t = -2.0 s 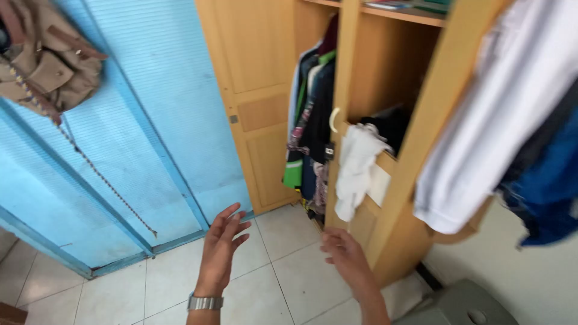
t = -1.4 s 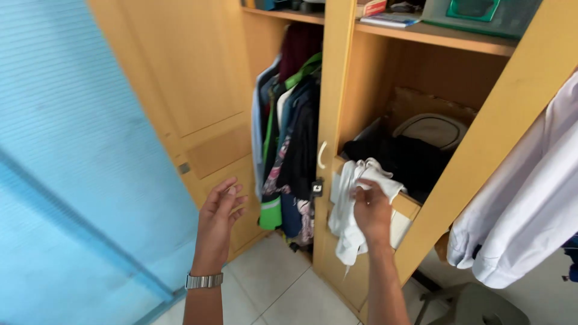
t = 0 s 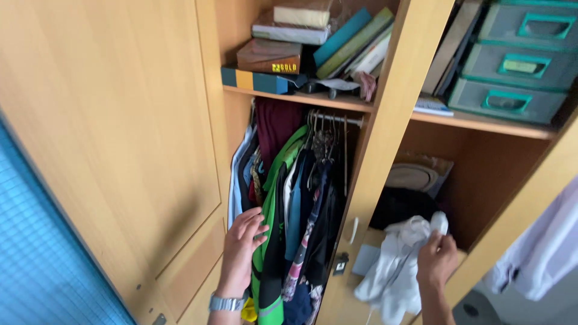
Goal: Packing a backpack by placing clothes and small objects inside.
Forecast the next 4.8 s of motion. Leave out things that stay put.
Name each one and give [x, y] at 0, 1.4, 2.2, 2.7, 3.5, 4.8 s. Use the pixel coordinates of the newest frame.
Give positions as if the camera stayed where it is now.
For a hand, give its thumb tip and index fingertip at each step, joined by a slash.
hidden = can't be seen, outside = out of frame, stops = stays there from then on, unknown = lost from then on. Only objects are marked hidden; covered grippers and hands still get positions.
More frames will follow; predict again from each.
white t-shirt with blue print: [397, 266] [391, 292] [433, 314] [462, 312] [436, 306] [271, 323]
black garment with yellow stripe: [402, 208] [402, 208] [443, 262] [416, 218] [406, 260] [406, 260]
left hand: [257, 219]/[260, 212] [401, 266]/[375, 236] [450, 273]/[441, 238] [422, 173]/[400, 166] [411, 259]/[404, 234] [253, 285]/[253, 271]
right hand: [436, 233]/[434, 245] [423, 269]/[430, 262] [484, 261]/[455, 256] [510, 265]/[476, 261] [447, 271]/[427, 271] [320, 275]/[313, 279]

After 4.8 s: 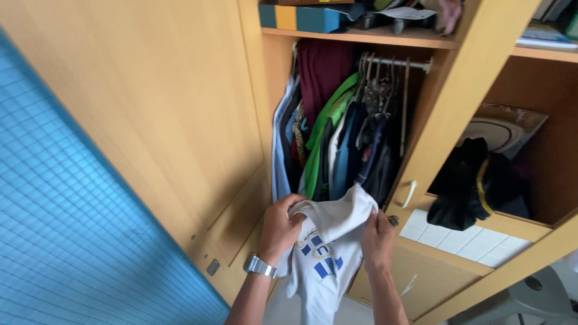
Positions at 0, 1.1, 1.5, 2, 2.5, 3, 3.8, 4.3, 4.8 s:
white t-shirt with blue print: [323, 248] [306, 260] [313, 276] [326, 293] [329, 260] [311, 255] [295, 229] [318, 217] [312, 231]
pale pink plastic hanger: [405, 104] [405, 104] [405, 104] [405, 104] [405, 104] [405, 104] [405, 104] [430, 105] [409, 202]
dark garments with pink floral print: [375, 149] [375, 149] [375, 149] [375, 149] [375, 149] [375, 149] [362, 181] [379, 179] [379, 179]
left hand: [304, 213]/[304, 199] [297, 217]/[307, 212] [295, 228]/[287, 203] [327, 252]/[331, 220] [300, 198]/[296, 189] [316, 206]/[317, 210] [303, 181]/[301, 185] [302, 187]/[323, 162] [297, 183]/[327, 166]
right hand: [372, 209]/[362, 213] [344, 223]/[340, 225] [325, 220]/[324, 214] [344, 220]/[336, 217] [375, 255]/[372, 234] [388, 151]/[400, 148] [386, 119]/[399, 130] [409, 124]/[428, 119] [408, 189]/[404, 191]

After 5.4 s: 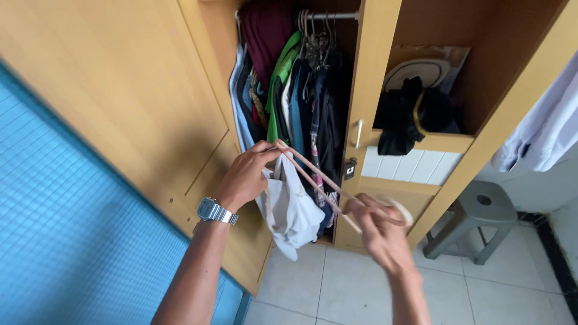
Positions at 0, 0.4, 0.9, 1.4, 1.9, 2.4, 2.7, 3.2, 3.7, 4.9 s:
white t-shirt with blue print: [289, 208] [301, 235] [297, 237] [296, 227] [338, 238] [368, 242] [361, 246] [312, 237] [318, 221] [305, 141]
pale pink plastic hanger: [348, 194] [337, 207] [338, 199] [290, 155] [346, 171] [368, 168] [360, 171] [295, 149] [301, 149] [329, 72]
dark garments with pink floral print: [322, 131] [322, 131] [322, 131] [322, 131] [322, 131] [322, 131] [322, 131] [322, 131] [322, 131] [303, 132]
left hand: [260, 173]/[285, 150] [269, 183]/[299, 165] [301, 187]/[309, 174] [256, 151]/[256, 149] [282, 157]/[290, 153] [290, 179]/[288, 169] [310, 186]/[309, 168] [288, 150]/[291, 158] [298, 153]/[300, 159] [327, 115]/[333, 97]
right hand: [359, 201]/[347, 213] [327, 214]/[320, 210] [323, 191]/[317, 202] [363, 197]/[371, 206] [338, 172]/[339, 169] [364, 161]/[360, 173] [359, 165]/[360, 173] [368, 182]/[370, 183] [341, 183]/[343, 172] [329, 108]/[331, 126]

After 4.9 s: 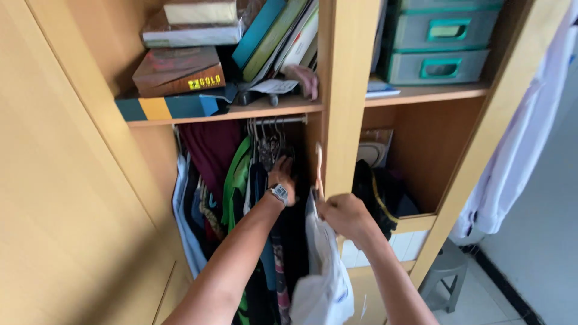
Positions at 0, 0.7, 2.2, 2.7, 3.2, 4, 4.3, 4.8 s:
white t-shirt with blue print: [323, 275] [313, 231] [310, 264] [309, 260] stops
pale pink plastic hanger: [319, 176] [314, 143] [302, 149] stops
dark garments with pink floral print: [284, 230] [277, 216] [273, 229] [275, 229] [283, 215] [290, 212] stops
left hand: [296, 197]/[297, 176] [277, 208]/[281, 185] [274, 183]/[282, 178] [277, 185]/[280, 178] [276, 190]/[277, 175] [264, 178]/[270, 169] [282, 176]/[278, 172] [295, 182]/[293, 179]
right hand: [318, 207]/[324, 226] [301, 157]/[307, 167] [309, 204]/[315, 196] [308, 201]/[314, 201] [305, 201]/[315, 188] [301, 207]/[314, 191] [302, 206]/[314, 191] [296, 207]/[315, 190]

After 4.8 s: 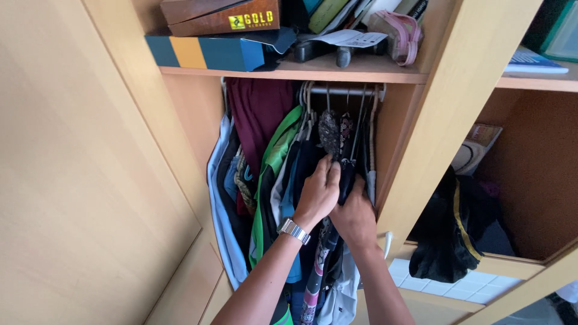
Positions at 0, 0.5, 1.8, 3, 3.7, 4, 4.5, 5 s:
green and black jacket: [268, 190] [268, 190] [268, 190] [270, 188] [274, 172] [276, 166] [283, 168] [257, 214]
dark garments with pink floral print: [329, 221] [329, 223] [334, 219] [334, 221] [335, 211] [337, 207] [342, 210] [331, 201]
left hand: [335, 162]/[332, 155] [331, 175]/[310, 152] [325, 179]/[308, 167] [270, 171]/[267, 168] [301, 151]/[290, 146] [288, 144]/[283, 146] [290, 150]/[282, 149] [250, 207]/[237, 187]
right hand: [330, 193]/[359, 173] [331, 186]/[355, 175] [320, 177]/[360, 163] [332, 177]/[357, 163] [328, 174]/[357, 162] [329, 173]/[359, 160] [335, 176]/[365, 164] [253, 203]/[278, 168]

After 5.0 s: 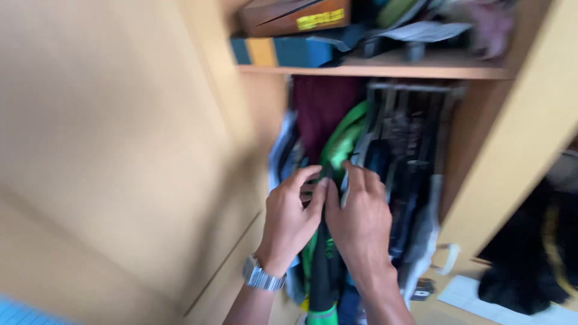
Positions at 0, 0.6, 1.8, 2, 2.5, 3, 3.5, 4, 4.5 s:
wooden wardrobe door: [117, 162] [117, 162] [200, 180] [196, 181] [266, 233] [286, 216] [328, 197] [334, 197] outside
green and black jacket: [332, 190] outside outside outside outside outside hidden hidden hidden
left hand: [327, 184]/[320, 168] outside unknown
right hand: [330, 183]/[356, 159] outside outside/[163, 310] outside/[173, 303] [232, 283]/[233, 272] [284, 273]/[284, 259] [345, 276]/[333, 253] [319, 283]/[316, 273] outside

